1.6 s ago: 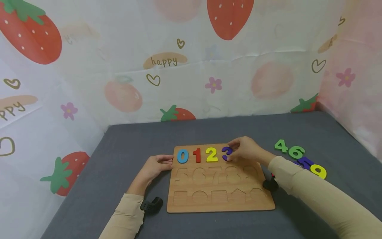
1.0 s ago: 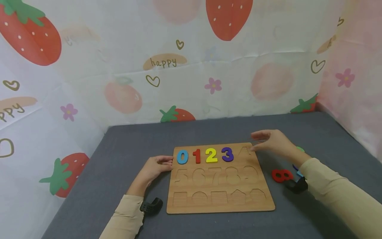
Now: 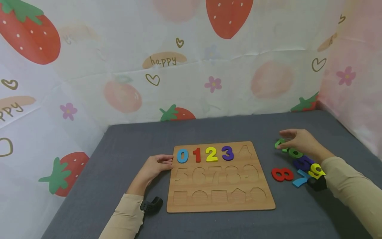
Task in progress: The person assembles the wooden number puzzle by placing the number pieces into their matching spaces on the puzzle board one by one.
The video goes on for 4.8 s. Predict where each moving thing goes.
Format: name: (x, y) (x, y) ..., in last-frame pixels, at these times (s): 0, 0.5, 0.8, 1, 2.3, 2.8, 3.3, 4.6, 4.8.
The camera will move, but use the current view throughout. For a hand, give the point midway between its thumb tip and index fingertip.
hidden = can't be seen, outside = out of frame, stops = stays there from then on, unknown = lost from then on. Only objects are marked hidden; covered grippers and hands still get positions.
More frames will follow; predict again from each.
green number 4 piece: (281, 145) (281, 144) (280, 145) (280, 145) (250, 147) (245, 149) stops
right hand: (268, 138) (270, 141) (271, 142) (270, 142) (242, 143) (237, 145) (236, 147) (236, 147) (238, 144)

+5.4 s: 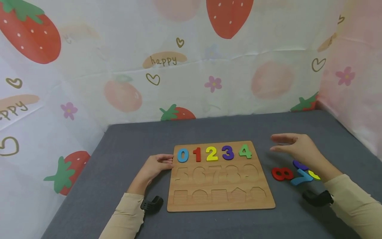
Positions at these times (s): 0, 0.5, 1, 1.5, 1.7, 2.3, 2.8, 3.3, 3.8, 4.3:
purple number 5 piece: (300, 165) (300, 165) (300, 165) (300, 165) (300, 165) (304, 161) (302, 160) (297, 157) (259, 148) (219, 153)
right hand: (262, 140) (285, 146) (293, 151) (299, 152) (298, 153) (294, 157) (291, 158) (287, 154) (250, 146) (213, 151)

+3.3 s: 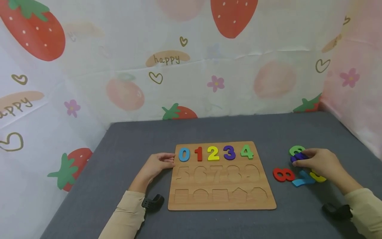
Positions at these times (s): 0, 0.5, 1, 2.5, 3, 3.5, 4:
purple number 5 piece: (299, 158) (261, 149) (221, 152) (183, 174) stops
right hand: (288, 155) (251, 146) (214, 151) (179, 170) (178, 171) (179, 172) (183, 167)

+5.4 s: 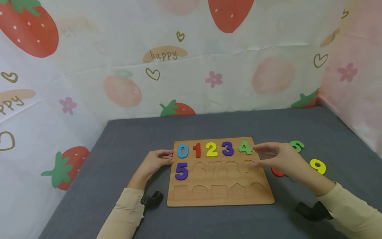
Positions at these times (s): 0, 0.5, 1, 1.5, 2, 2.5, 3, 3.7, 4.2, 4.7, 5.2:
green number 6 piece: (297, 146) (297, 146) (297, 146) (297, 146) (294, 146) (294, 146) (292, 145) (247, 144) (222, 152) (208, 157) (200, 164)
right hand: (246, 152) (263, 143) (277, 138) (284, 136) (286, 139) (284, 142) (283, 143) (239, 142) (216, 149) (203, 154) (195, 161)

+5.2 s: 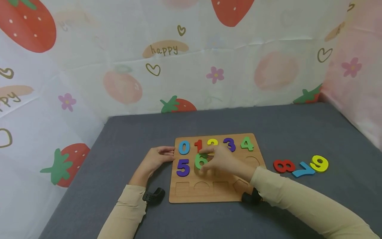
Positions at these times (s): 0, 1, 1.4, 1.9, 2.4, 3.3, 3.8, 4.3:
right hand: (197, 158) (195, 164) (195, 163) (195, 162) (199, 158) (247, 150) (277, 154) (291, 161)

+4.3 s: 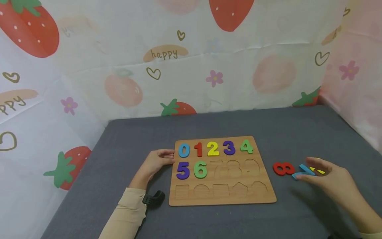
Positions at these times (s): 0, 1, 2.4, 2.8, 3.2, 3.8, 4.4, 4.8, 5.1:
blue number 7 piece: (304, 171) (303, 173) (300, 170) (266, 161) (237, 162) (220, 165) (217, 168) stops
right hand: (290, 163) (290, 165) (285, 166) (254, 159) (228, 159) (214, 164) (211, 166) stops

